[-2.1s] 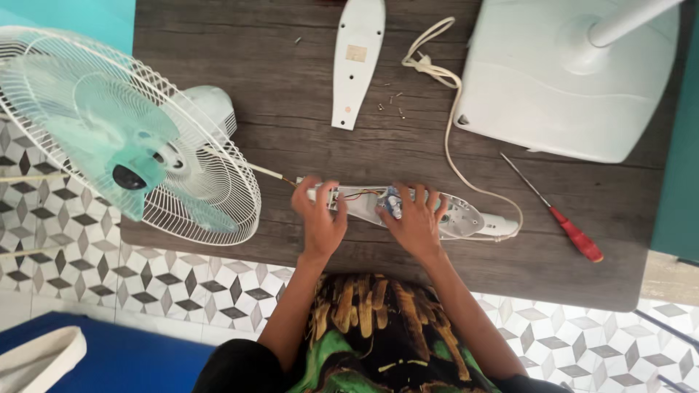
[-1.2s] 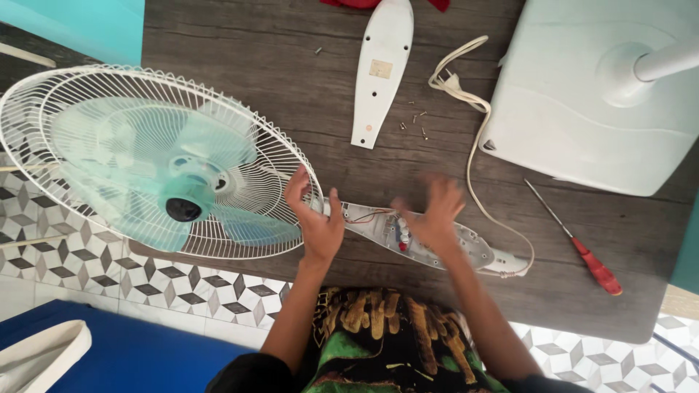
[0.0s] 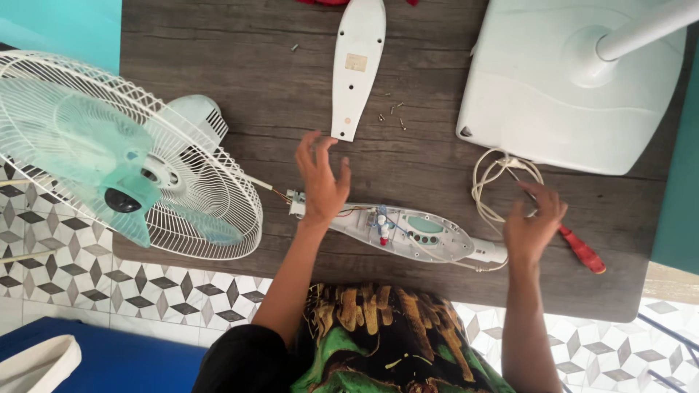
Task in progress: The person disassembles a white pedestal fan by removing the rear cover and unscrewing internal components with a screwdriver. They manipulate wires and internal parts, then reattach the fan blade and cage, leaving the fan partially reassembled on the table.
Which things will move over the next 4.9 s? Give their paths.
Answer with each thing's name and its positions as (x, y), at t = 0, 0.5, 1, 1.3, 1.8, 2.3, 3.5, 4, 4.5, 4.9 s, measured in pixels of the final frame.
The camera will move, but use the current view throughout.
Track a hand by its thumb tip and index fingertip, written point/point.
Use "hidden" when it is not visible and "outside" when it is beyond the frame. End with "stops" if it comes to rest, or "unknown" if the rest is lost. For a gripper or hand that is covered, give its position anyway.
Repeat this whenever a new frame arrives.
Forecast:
white fan head with wire cage: (137, 158) (137, 158) (137, 158) (137, 158) (137, 158) (137, 158) (137, 158) (137, 158) (170, 170) (182, 171)
translucent teal fan blade with black cap: (126, 189) (126, 189) (126, 189) (126, 189) (126, 189) (126, 189) (126, 189) (126, 189) (172, 196) (200, 195)
white oblong cover plate with sticker: (356, 66) (356, 66) (367, 69) (369, 63) (447, 61) (448, 72) stops
left hand: (345, 159)/(335, 139) (367, 156)/(338, 129) (369, 140)/(344, 112) (372, 139)/(343, 109) (409, 152)/(388, 107) (381, 128)/(386, 104) (402, 143)/(406, 133) (364, 218)/(368, 210) (196, 214)/(149, 201) (223, 220)/(171, 199)
right hand: (521, 205)/(518, 185) (399, 149)/(422, 115) (377, 137)/(392, 104) (384, 125)/(396, 91) (449, 110)/(470, 70) (393, 136)/(397, 110) (418, 168)/(429, 138) (367, 214)/(367, 186) (279, 200)/(301, 171) (314, 167)/(312, 155)

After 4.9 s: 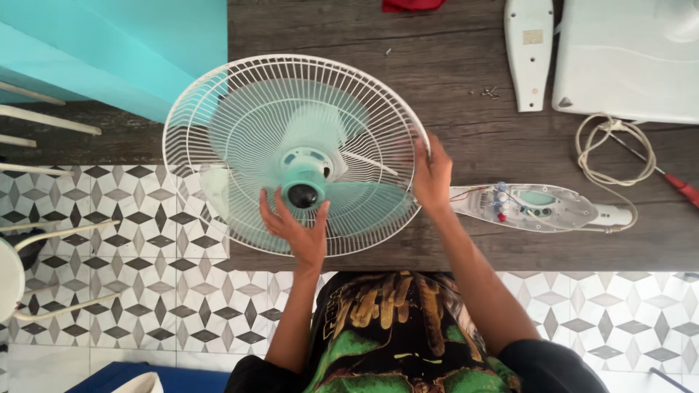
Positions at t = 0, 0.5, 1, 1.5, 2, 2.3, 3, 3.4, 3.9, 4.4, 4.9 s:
white fan head with wire cage: (298, 155) (359, 126) (365, 131) (390, 132) stops
translucent teal fan blade with black cap: (304, 183) (356, 158) (353, 157) (377, 154) (378, 151) (373, 156) (381, 155) (388, 162) (393, 158) (386, 154) (382, 151)
left hand: (328, 205)/(276, 190) (376, 184)/(332, 167) (383, 187)/(335, 177) (388, 192)/(355, 168) (393, 198)/(360, 175) (383, 209)/(356, 176) (381, 204)/(365, 172) (390, 207)/(372, 179) (395, 195)/(375, 195) (398, 194)/(377, 189) (383, 184)/(372, 183)
right hand: (417, 140)/(411, 131) (473, 101)/(469, 90) (434, 178)/(444, 151) (371, 182)/(382, 158) (374, 181)/(379, 156) (371, 186)/(370, 162) (405, 189)/(374, 172) (409, 192)/(382, 178) (384, 185)/(410, 175) (391, 198)/(405, 183) (382, 188)/(397, 155)

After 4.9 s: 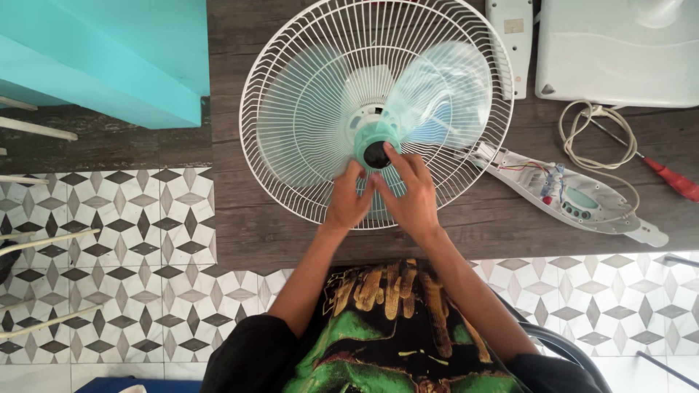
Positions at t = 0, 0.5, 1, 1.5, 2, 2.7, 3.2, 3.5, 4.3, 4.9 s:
translucent teal fan blade with black cap: (376, 142) (384, 138) (390, 143) (390, 142) (386, 142) (383, 134) (388, 132) stops
left hand: (378, 176)/(367, 175) (370, 157)/(367, 159) (377, 167)/(372, 171) (380, 169)/(388, 151) (400, 176)/(387, 147) (388, 165)/(386, 140) (397, 159)/(384, 134) (402, 160)/(383, 138) (399, 162)/(393, 138) (408, 159)/(379, 149)
right hand: (377, 180)/(390, 145) (376, 169)/(385, 141) (382, 167)/(408, 150) (382, 172)/(400, 140) (413, 187)/(424, 151) (395, 215)/(402, 198) (426, 182)/(462, 130) (398, 246)/(396, 229) (421, 197)/(446, 164) (397, 257)/(393, 226)

